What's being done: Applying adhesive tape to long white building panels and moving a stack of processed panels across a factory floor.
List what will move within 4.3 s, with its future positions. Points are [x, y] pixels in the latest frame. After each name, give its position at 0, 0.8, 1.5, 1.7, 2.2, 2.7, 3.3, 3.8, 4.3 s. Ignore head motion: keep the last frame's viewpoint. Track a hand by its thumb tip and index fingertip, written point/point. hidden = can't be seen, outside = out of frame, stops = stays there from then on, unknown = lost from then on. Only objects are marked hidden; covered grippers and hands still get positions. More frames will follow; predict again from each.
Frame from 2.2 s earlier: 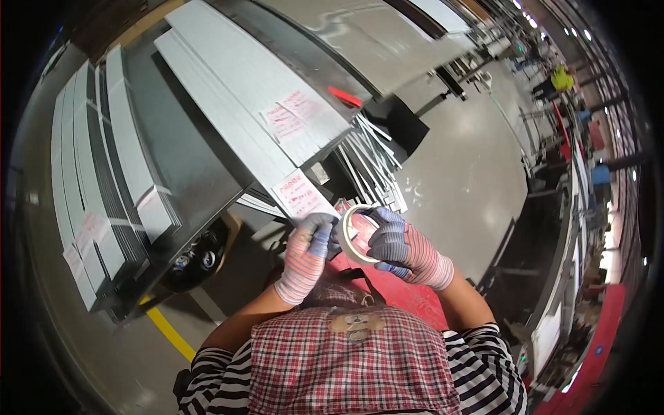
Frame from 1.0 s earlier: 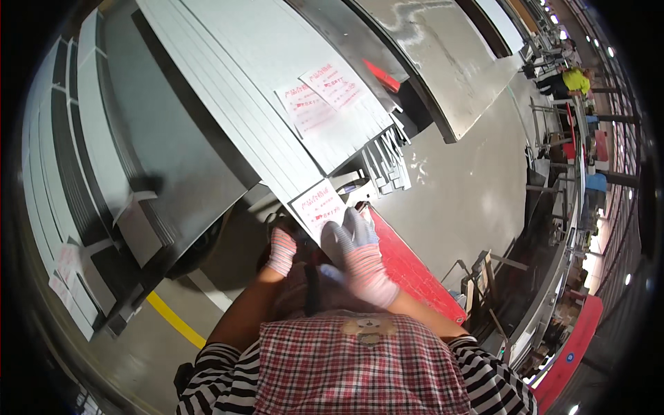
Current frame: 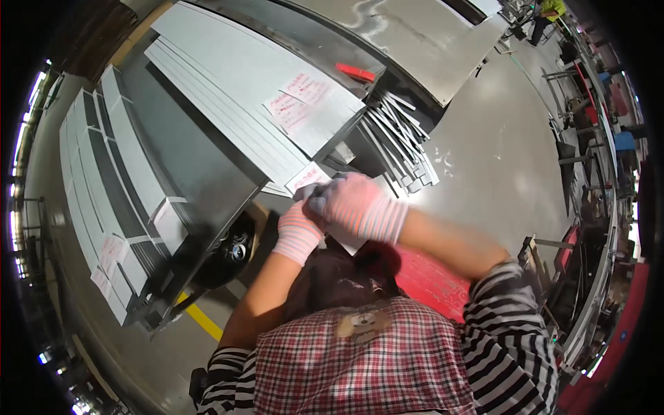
roll of white tape: hidden [348, 158] [382, 185] [371, 180] [353, 174] [361, 191] [332, 196] [360, 171] [382, 203]
bundle of long white panels: [244, 135] [251, 137] [325, 190] [324, 200] [325, 198] [315, 196] [302, 176] [315, 176] [349, 210]
left hand: [328, 214]/[316, 190] [297, 191]/[296, 192] [325, 212]/[317, 206] [345, 244]/[327, 233] [315, 225]/[316, 228] [345, 197]/[343, 182] [331, 213]/[318, 210] [349, 207]/[329, 193] [352, 238]/[339, 227]
right hand: [338, 216]/[309, 197] [350, 168]/[342, 156] [379, 198]/[375, 194] [377, 211]/[353, 207] [347, 179]/[345, 173] [338, 241]/[334, 204] [338, 219]/[354, 170] [355, 178]/[356, 172] [376, 200]/[377, 193]

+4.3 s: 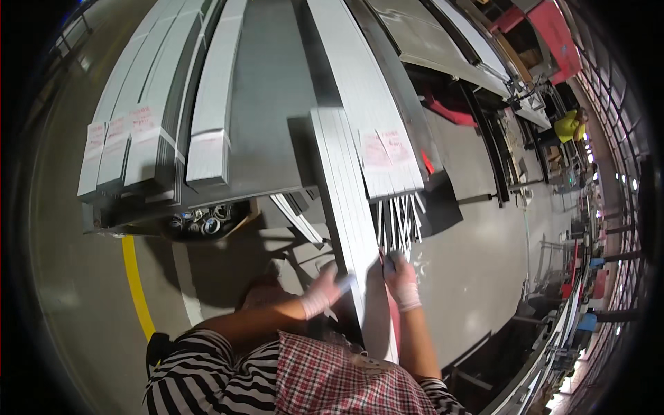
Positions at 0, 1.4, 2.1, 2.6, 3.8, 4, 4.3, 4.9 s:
roll of white tape: [388, 265] [386, 227] [374, 233] [365, 238] [425, 291] [408, 350] [385, 326] [295, 225]
bundle of long white panels: [358, 254] [384, 307] [385, 304] [382, 310] [376, 306] [376, 310] [383, 322] [261, 66]
left hand: [353, 276]/[342, 262] [312, 253]/[309, 248] [323, 264]/[331, 252] [348, 252]/[340, 241] [379, 273]/[383, 262] [346, 229]/[330, 212] [350, 230]/[352, 216] [267, 45]/[270, 55]
right hand: [386, 260]/[388, 255] [336, 281]/[358, 245] [346, 264]/[363, 238] [349, 266]/[361, 244] [417, 295]/[429, 278] [387, 361]/[392, 346] [393, 402]/[395, 369] [315, 315]/[326, 258]

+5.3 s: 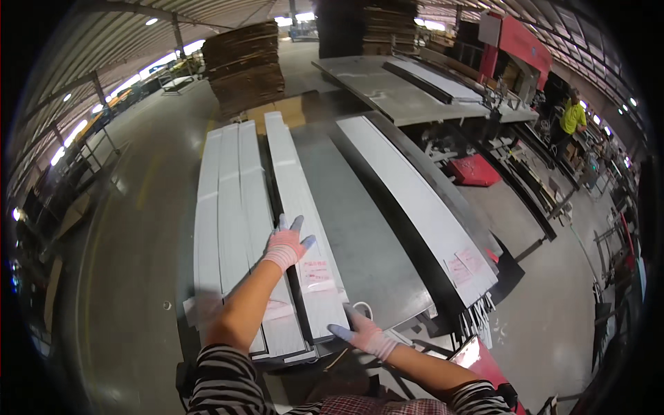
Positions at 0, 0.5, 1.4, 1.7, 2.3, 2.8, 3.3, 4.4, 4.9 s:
roll of white tape: [361, 313] [511, 364] [500, 342] [505, 335] [505, 335] [505, 335] [516, 338] [460, 324] [435, 339]
bundle of long white panels: [301, 213] [326, 207] stops
bundle of long white panels: [407, 202] [407, 202] [407, 202] [407, 202] [421, 220] [462, 250] [474, 264] [445, 246] [461, 249]
white paper label with red print: [458, 269] [458, 269] [453, 251] [449, 262] [440, 261] [473, 301] [484, 300] [469, 300] [476, 299]
left hand: [312, 239]/[296, 216] [434, 353]/[435, 338] [451, 264]/[452, 249] [442, 288]/[448, 270] [429, 269]/[441, 266] [462, 318]/[468, 310] [500, 330]/[497, 320] [424, 336]/[425, 325] [427, 344]/[428, 343]
right hand: [335, 327]/[341, 308] [495, 360]/[496, 362] [483, 364]/[477, 350] [486, 352]/[489, 339] [466, 289]/[451, 291] [497, 337]/[482, 336] [508, 358]/[511, 351] [466, 337]/[472, 313] [470, 332]/[477, 309]

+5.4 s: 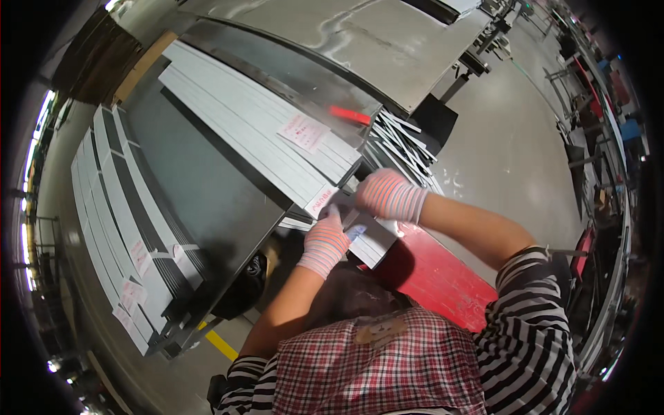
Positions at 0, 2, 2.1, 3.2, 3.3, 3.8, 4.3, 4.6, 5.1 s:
roll of white tape: hidden [354, 195] [355, 200] [372, 204] [376, 200] [348, 214] [374, 192] [387, 177] [429, 231]
bundle of long white panels: [265, 156] [311, 197] [311, 197] [317, 206] [318, 204] [325, 207] [319, 199] [347, 194] [393, 254]
left hand: [358, 229]/[331, 210] [342, 251]/[335, 237] [344, 246]/[333, 229] [330, 227]/[333, 217] [359, 220]/[361, 208] [351, 236]/[335, 230] [359, 225]/[341, 215] [342, 218]/[333, 214] [380, 264]/[359, 258]
right hand: [368, 210]/[361, 204] [377, 210]/[357, 197] [378, 217]/[357, 205] [352, 257]/[345, 221] [354, 257]/[348, 220] [351, 244]/[356, 202] [370, 199]/[367, 196] [380, 179]/[376, 176] [422, 231]/[416, 231]

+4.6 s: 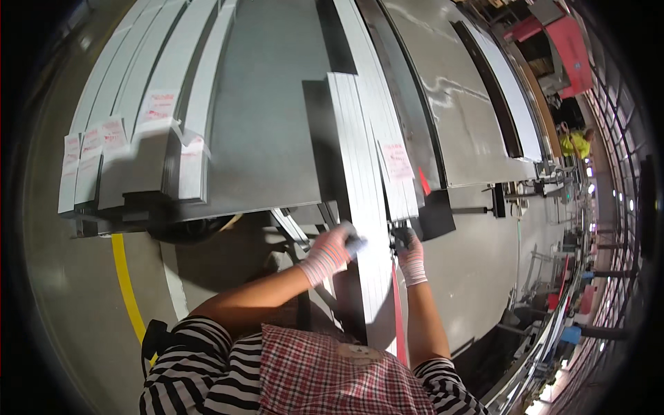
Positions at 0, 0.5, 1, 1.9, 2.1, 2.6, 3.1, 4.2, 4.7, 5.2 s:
roll of white tape: [399, 239] [401, 299] [392, 276] [386, 251] [386, 251] [340, 275] hidden hidden hidden hidden
bundle of long white panels: [370, 228] [364, 298] [380, 330] [384, 317] [384, 318] [386, 323] [369, 315] [375, 326] [376, 390] [284, 353]
left hand: [363, 245]/[352, 235] [352, 300]/[328, 282] [366, 298]/[354, 282] [329, 272]/[321, 267] [332, 251]/[333, 244] [321, 276]/[323, 271] [364, 265]/[348, 235] [365, 371]/[399, 361] outside/[392, 395] [258, 347]/[272, 318]
right hand: [393, 236]/[390, 231] [396, 295]/[391, 293] [396, 291]/[386, 278] [350, 292]/[373, 261] [348, 291]/[370, 262] [352, 287]/[371, 260] [385, 256]/[383, 252] [337, 400]/[335, 393] outside [276, 410]/[311, 384]

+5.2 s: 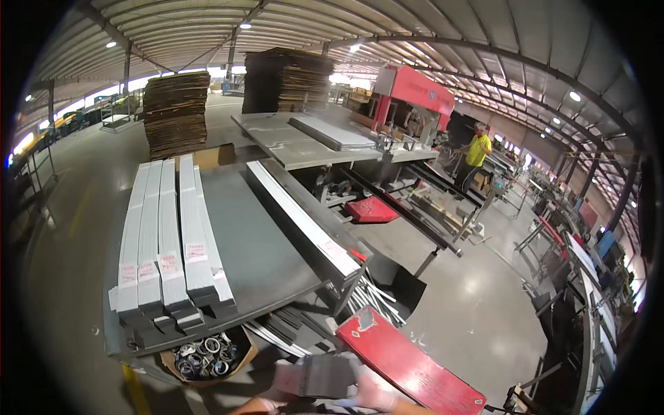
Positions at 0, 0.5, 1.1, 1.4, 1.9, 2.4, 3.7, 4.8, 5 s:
bundle of long white panels: [192, 218] [192, 218] [192, 218] [192, 218] [182, 204] [186, 196] [179, 207] [188, 208] [204, 216]
bundle of long white panels: [327, 376] [320, 367] [378, 335] [299, 269] [203, 203] [208, 200] [197, 204] [207, 200] [221, 207]
white paper label with red print: hidden hidden hidden hidden [215, 252] [217, 251] [211, 249] [229, 241] [250, 241]
stack of taped white panel bundles: [150, 223] [150, 223] [150, 223] [150, 223] [150, 223] [150, 223] [146, 220] [154, 226] [169, 238]
left hand: [309, 396]/[311, 371] [308, 393]/[305, 369] [377, 357]/[420, 325] [279, 250]/[307, 243] [192, 220]/[186, 210] [193, 222]/[189, 214] [122, 259]/[125, 262] [133, 259]/[144, 261] [149, 282]/[159, 278]
right hand: [337, 404]/[345, 358] [323, 392]/[331, 351] [485, 414]/[493, 402] [398, 392]/[384, 368] [222, 254]/[227, 248] [209, 215]/[215, 218] [202, 205]/[208, 206] [224, 220]/[225, 226] [241, 222]/[239, 228]

